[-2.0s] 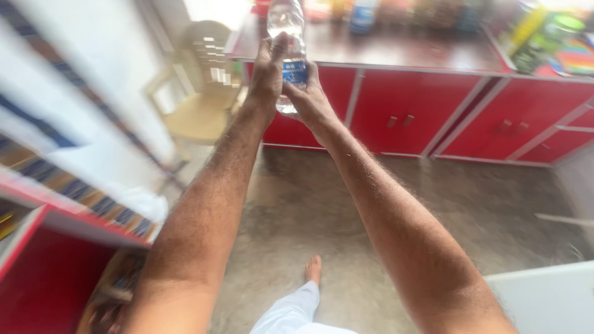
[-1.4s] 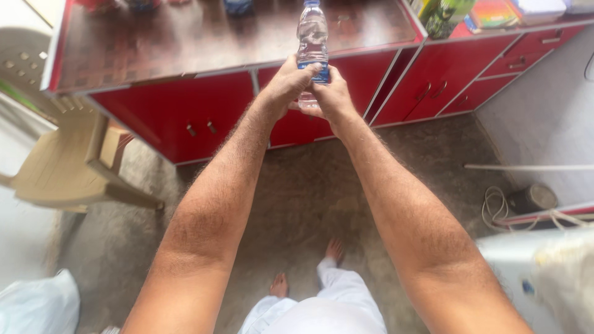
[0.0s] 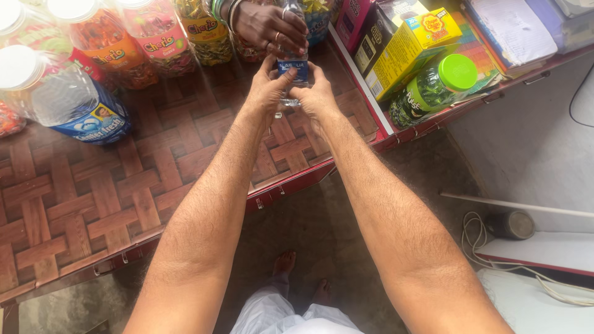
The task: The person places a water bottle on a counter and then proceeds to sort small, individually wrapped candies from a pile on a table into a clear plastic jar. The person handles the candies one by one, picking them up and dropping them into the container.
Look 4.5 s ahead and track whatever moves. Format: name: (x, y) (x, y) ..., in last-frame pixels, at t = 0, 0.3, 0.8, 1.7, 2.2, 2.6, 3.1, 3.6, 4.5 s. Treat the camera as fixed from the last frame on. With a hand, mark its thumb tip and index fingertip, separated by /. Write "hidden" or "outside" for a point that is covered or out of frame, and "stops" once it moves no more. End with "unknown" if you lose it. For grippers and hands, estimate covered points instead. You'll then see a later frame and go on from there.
clear water bottle with blue label: (292, 52) (294, 26) hidden hidden hidden hidden hidden hidden hidden
small silver metal piece: (278, 115) (278, 115) (271, 115) (348, 137) (367, 142) (382, 146) (376, 142) hidden hidden
left hand: (296, 67)/(276, 49) (275, 47)/(275, 42) (299, 126)/(287, 107) (332, 161)/(337, 131) (340, 155)/(338, 129) (356, 149)/(351, 126) (363, 144)/(359, 127) (358, 147)/(357, 129) (538, 202)/(538, 202)
right hand: (286, 90)/(305, 63) (301, 82)/(311, 57) (318, 127)/(317, 115) (342, 154)/(342, 141) (351, 149)/(353, 147) (383, 148)/(382, 151) (378, 147)/(377, 150) (375, 143)/(379, 126) (537, 232)/(571, 219)

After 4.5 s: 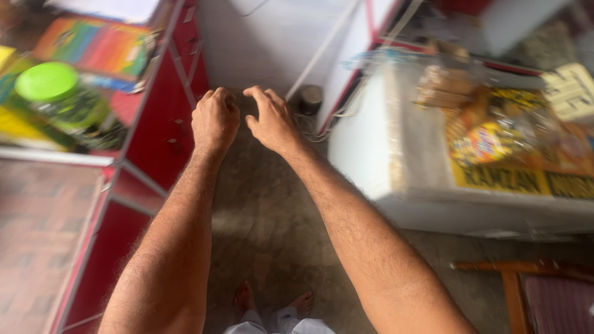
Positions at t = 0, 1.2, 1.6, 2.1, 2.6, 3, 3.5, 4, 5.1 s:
left hand: (227, 102)/(229, 101) outside (568, 135)/(564, 128) (537, 120)/(531, 109) (530, 111)/(529, 94) (513, 108)/(512, 89) (516, 101)/(511, 88) (517, 102)/(513, 90) (518, 108)/(510, 101)
right hand: (248, 119)/(248, 93) (566, 159)/outside (559, 150)/(570, 138) (523, 138)/(535, 121) (524, 129)/(532, 110) (519, 112)/(536, 93) (517, 107)/(519, 95) (517, 110)/(516, 101) (519, 112)/(525, 101)

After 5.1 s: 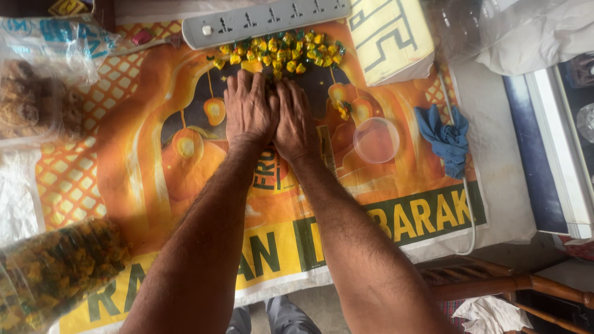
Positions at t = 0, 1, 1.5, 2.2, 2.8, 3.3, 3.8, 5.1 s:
handful of yellow and green wrapped candies: (272, 91) (273, 88) (278, 98) (198, 86) (138, 77) (130, 70) (139, 92) outside
left hand: (271, 95)/(262, 79) (271, 89)/(267, 75) (268, 86)/(266, 80) (181, 73)/(203, 69) (125, 52)/(159, 43) (136, 56)/(167, 40) (124, 59)/(134, 64) outside
right hand: (272, 103)/(279, 78) (272, 107)/(279, 77) (280, 111)/(278, 85) (199, 82)/(206, 81) (107, 76)/(127, 80) (112, 75)/(92, 66) (117, 48)/(104, 38) outside

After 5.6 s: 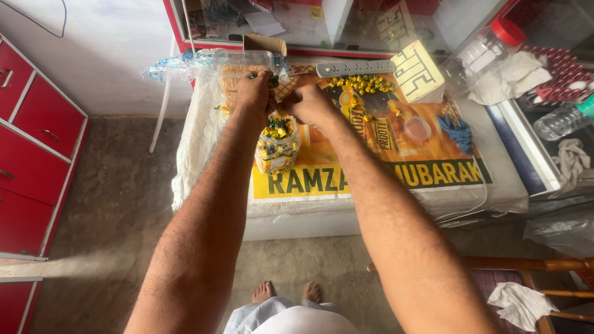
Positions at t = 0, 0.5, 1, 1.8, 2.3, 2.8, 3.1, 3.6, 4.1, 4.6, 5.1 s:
handful of yellow and green wrapped candies: (270, 91) (263, 98) (261, 101) (260, 100) (254, 108) (257, 107) (265, 106) (256, 106) (261, 103) (255, 108) (262, 101)
left hand: (269, 71)/(268, 75) (263, 82)/(263, 87) (260, 84)/(260, 92) (262, 89)/(262, 94) (254, 89)/(257, 94) (267, 88)/(270, 108) (264, 80)/(274, 103) (250, 80)/(263, 97) (262, 81)/(267, 89) (251, 89)/(260, 88) (261, 78)/(268, 78)
right hand: (279, 106)/(278, 99) (289, 114)/(276, 101) (294, 100)/(283, 95) (273, 110)/(270, 93) (286, 94)/(285, 89) (273, 103)/(270, 87) (278, 97)/(279, 91) (269, 109)/(269, 96) (267, 107)/(270, 100) (281, 111)/(280, 105) (267, 103)/(273, 93)

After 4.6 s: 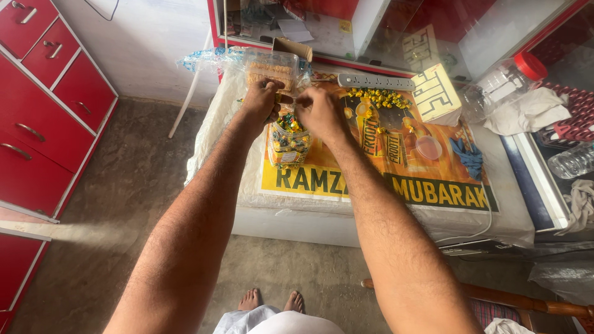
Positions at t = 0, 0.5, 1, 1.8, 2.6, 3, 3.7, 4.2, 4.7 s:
handful of yellow and green wrapped candies: (275, 102) (282, 96) (280, 97) (272, 100) (280, 91) (282, 90) (279, 91) (282, 96) (286, 98)
left hand: (273, 84)/(282, 85) (285, 74)/(291, 77) (285, 73)/(289, 89) (260, 65)/(285, 85) (269, 65)/(289, 71) (281, 71)/(281, 75) (278, 72)/(286, 73) (275, 67)/(291, 74) (286, 80)/(298, 74)
right hand: (299, 108)/(298, 102) (287, 97)/(294, 89) (299, 112)/(304, 101) (301, 112)/(308, 89) (289, 90)/(285, 78) (297, 89)/(298, 85) (310, 87)/(312, 85) (292, 100)/(297, 87) (299, 98)/(300, 91)

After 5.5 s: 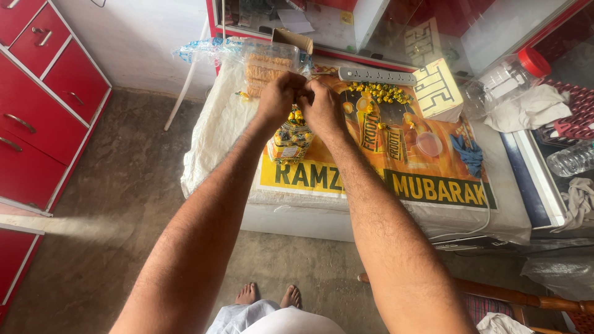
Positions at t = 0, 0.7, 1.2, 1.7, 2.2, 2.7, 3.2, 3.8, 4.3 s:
handful of yellow and green wrapped candies: (292, 96) (294, 96) (291, 98) (281, 98) (285, 90) (288, 85) hidden hidden hidden
left hand: (290, 89)/(303, 82) (293, 86)/(301, 82) (290, 87)/(294, 88) (286, 100)/(291, 82) (285, 90)/(286, 78) (293, 81)/(291, 73) (287, 77)/(290, 72) (370, 90)/(376, 84) (366, 125)/(368, 121)
right hand: (302, 98)/(304, 93) (308, 97)/(301, 93) (295, 104)/(300, 98) (297, 101)/(298, 94) (305, 97)/(305, 87) (301, 90)/(300, 80) (303, 105)/(308, 89) (354, 110)/(357, 102) (386, 133)/(388, 126)

